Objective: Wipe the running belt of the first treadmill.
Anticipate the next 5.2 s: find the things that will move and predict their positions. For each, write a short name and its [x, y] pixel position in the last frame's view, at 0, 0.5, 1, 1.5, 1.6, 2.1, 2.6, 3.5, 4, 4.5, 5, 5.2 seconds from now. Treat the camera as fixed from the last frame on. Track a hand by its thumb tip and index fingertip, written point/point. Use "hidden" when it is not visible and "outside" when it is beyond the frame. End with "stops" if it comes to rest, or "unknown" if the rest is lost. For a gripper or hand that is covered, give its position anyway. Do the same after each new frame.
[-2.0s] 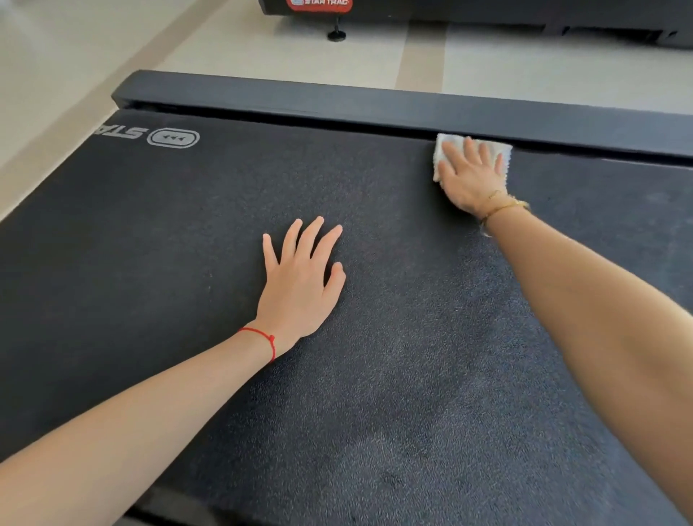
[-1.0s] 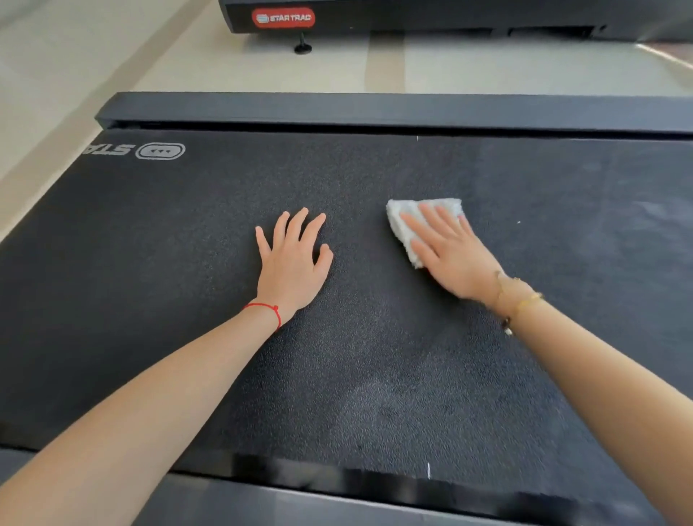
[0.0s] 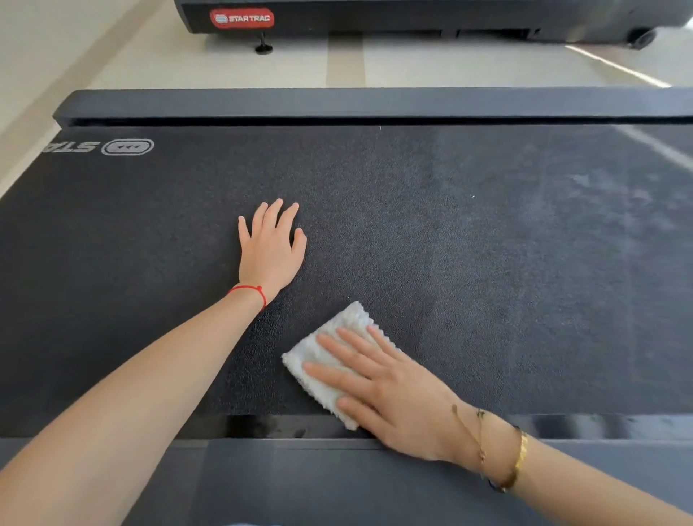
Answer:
white cleaning cloth: [340, 363] [378, 301] [397, 287] [426, 268] [394, 312] [457, 270] [445, 285] [461, 149] [464, 133] [472, 193] [468, 268] [465, 289]
left hand: [295, 227]/[290, 202] [295, 229]/[290, 203] [295, 229]/[290, 203] [295, 229]/[290, 204] [296, 229]/[291, 204] [336, 233]/[332, 203] [387, 225]/[382, 196] [390, 222]/[384, 193] [390, 222]/[383, 193] [388, 223]/[383, 196] [389, 232]/[383, 205] [385, 247]/[381, 219]
right hand: [339, 396]/[310, 359] [361, 326]/[347, 289] [383, 307]/[371, 271] [407, 281]/[401, 249] [379, 338]/[366, 298] [436, 279]/[434, 247] [439, 304]/[427, 268] [442, 152]/[435, 141] [446, 135]/[442, 126] [467, 202]/[453, 180] [472, 285]/[451, 252] [459, 312]/[437, 278]

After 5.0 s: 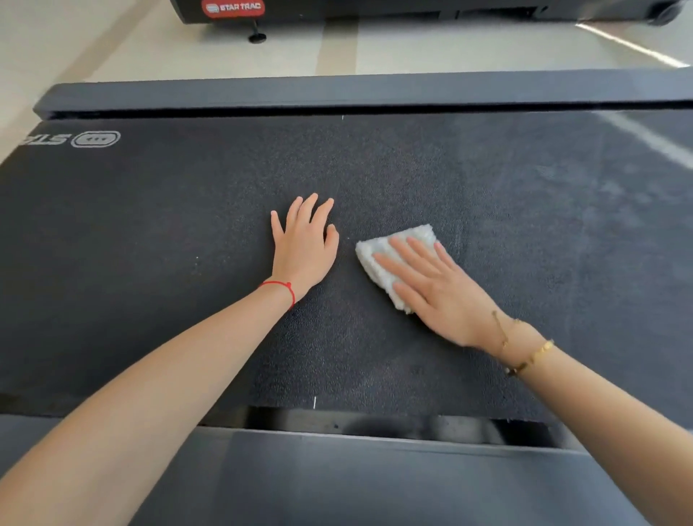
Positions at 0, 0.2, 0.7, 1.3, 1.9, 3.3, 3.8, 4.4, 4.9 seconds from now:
white cleaning cloth: [398, 264] [391, 285] [425, 263] [451, 246] [444, 255] [442, 303] [467, 231] [476, 131] [467, 174]
left hand: [329, 224]/[327, 197] [323, 241]/[323, 211] [322, 241]/[321, 212] [322, 242]/[322, 213] [322, 244]/[322, 214] [340, 240]/[331, 210] [394, 223]/[387, 190] stops
right hand: [400, 281]/[383, 247] [382, 309]/[365, 273] [414, 276]/[405, 242] [431, 257]/[427, 226] [423, 269]/[419, 236] [434, 325]/[421, 286] [456, 246]/[447, 215] [464, 133]/[462, 117] [459, 186]/[447, 165]

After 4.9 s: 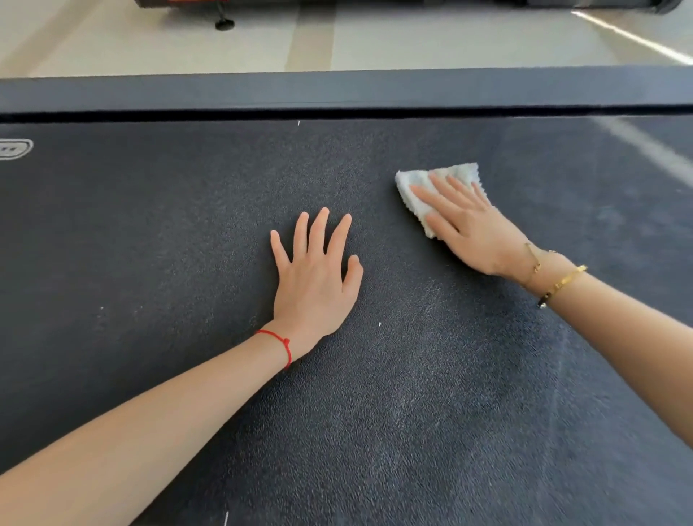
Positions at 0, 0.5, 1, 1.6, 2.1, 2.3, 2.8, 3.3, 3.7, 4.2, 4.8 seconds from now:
white cleaning cloth: [441, 196] [420, 365] [393, 411] [389, 474] [488, 399] [495, 390] [536, 271] [519, 228] [526, 143] [551, 135] [558, 257]
left hand: [352, 255]/[343, 216] [352, 256]/[345, 217] [350, 260]/[347, 220] [350, 264]/[346, 225] [407, 274]/[410, 229] [439, 261]/[437, 218] [451, 263]/[442, 222] [450, 264]/[438, 223] [453, 263]/[438, 220] [454, 262]/[439, 221] [449, 263]/[438, 223]
right hand: [432, 212]/[418, 184] [411, 401]/[385, 348] [380, 450]/[358, 389] [372, 518]/[351, 444] [465, 433]/[453, 368] [497, 426]/[471, 364] [527, 297]/[502, 257] [503, 244]/[486, 210] [500, 147]/[496, 127] [530, 140]/[520, 125] [549, 280]/[528, 241]

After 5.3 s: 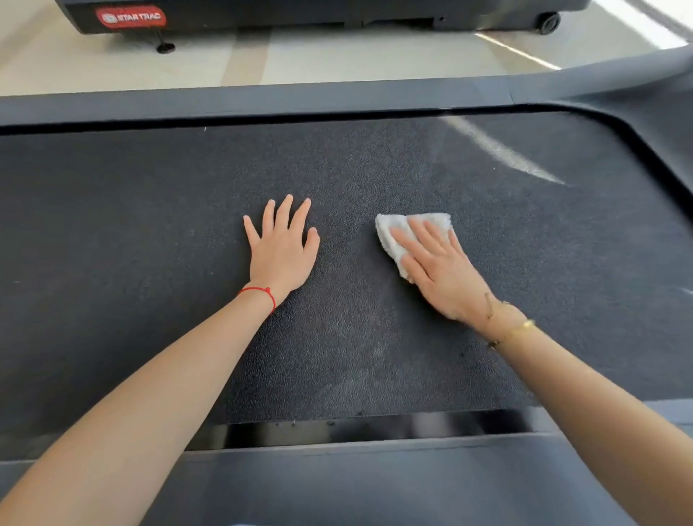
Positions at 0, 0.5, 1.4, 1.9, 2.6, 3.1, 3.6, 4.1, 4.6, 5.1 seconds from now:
white cleaning cloth: [415, 243] [371, 311] [448, 276] [494, 287] [490, 167] [483, 129] [490, 133] [484, 234] [462, 333] [471, 342]
left hand: [310, 228]/[304, 199] [310, 229]/[304, 200] [328, 238]/[323, 208] [389, 233]/[383, 203] [397, 219]/[388, 190] [400, 217]/[387, 188] [397, 219]/[387, 189] [396, 217]/[387, 192] [395, 222]/[390, 196] [395, 228]/[390, 199]
right hand: [406, 255]/[397, 225] [378, 332]/[359, 295] [428, 289]/[425, 254] [486, 300]/[483, 262] [468, 172]/[465, 157] [460, 130]/[459, 118] [477, 138]/[471, 126] [486, 250]/[469, 220] [465, 363]/[438, 324] [465, 373]/[442, 330]

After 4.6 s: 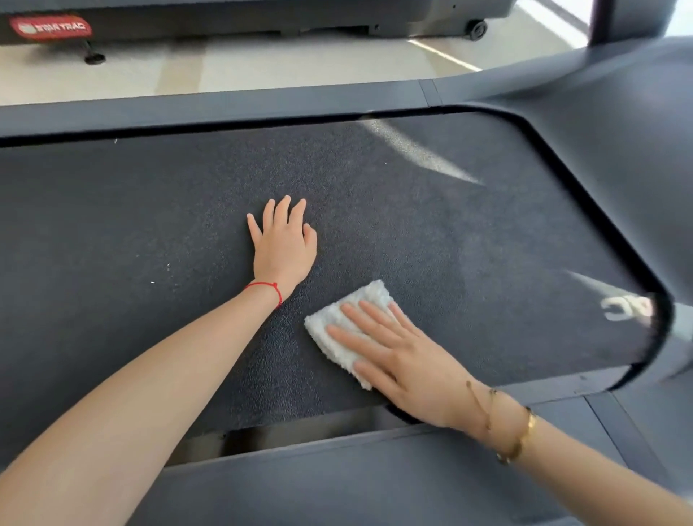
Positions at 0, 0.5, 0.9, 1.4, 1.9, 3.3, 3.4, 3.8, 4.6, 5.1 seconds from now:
white cleaning cloth: [355, 330] [364, 338] [469, 265] [425, 321] [463, 263] [467, 118] [463, 124] [513, 143] [532, 240] [581, 278]
left hand: [304, 224]/[300, 199] [305, 230]/[300, 202] [307, 235]/[301, 206] [352, 240]/[347, 209] [386, 217]/[376, 189] [393, 207]/[376, 181] [394, 206]/[377, 180] [390, 209]/[376, 181] [391, 229]/[384, 201] [395, 248]/[388, 217]
right hand: [357, 359]/[333, 322] [358, 369]/[338, 328] [451, 277]/[452, 246] [420, 345]/[410, 303] [455, 280]/[444, 247] [451, 122]/[448, 114] [446, 130]/[442, 120] [499, 148]/[499, 134] [515, 253]/[509, 225] [564, 288]/[559, 257]

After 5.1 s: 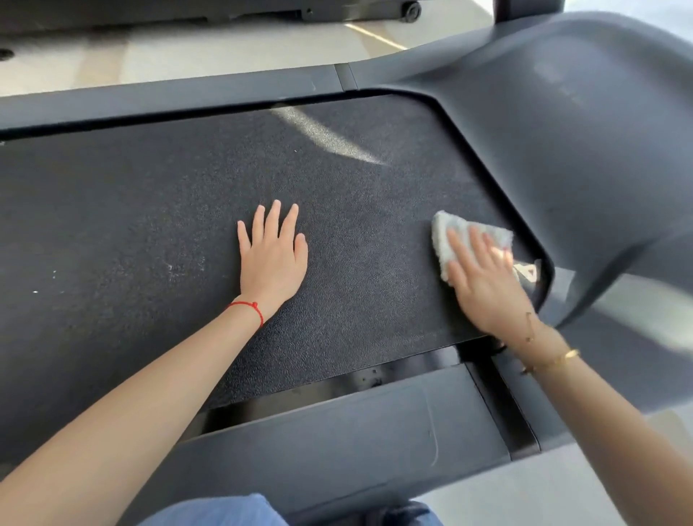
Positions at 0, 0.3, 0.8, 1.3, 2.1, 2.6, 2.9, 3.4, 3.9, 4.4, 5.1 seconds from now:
white cleaning cloth: [471, 248] [433, 293] [459, 282] [388, 298] [420, 294] [384, 292] [411, 193] [376, 138] [355, 109] [392, 101] [444, 160]
left hand: [298, 234]/[291, 203] [297, 235]/[290, 204] [298, 235]/[291, 205] [298, 238]/[290, 208] [297, 236]/[289, 207] [296, 234]/[289, 206] [283, 215]/[270, 187] [281, 210]/[266, 181] stops
right hand: [455, 259]/[454, 230] [417, 312]/[407, 271] [436, 296]/[434, 257] [369, 324]/[356, 285] [412, 310]/[402, 270] [372, 315]/[356, 279] [391, 198]/[388, 178] [358, 141]/[357, 127] [334, 112]/[338, 103] [376, 105]/[378, 93] [431, 167]/[429, 150]

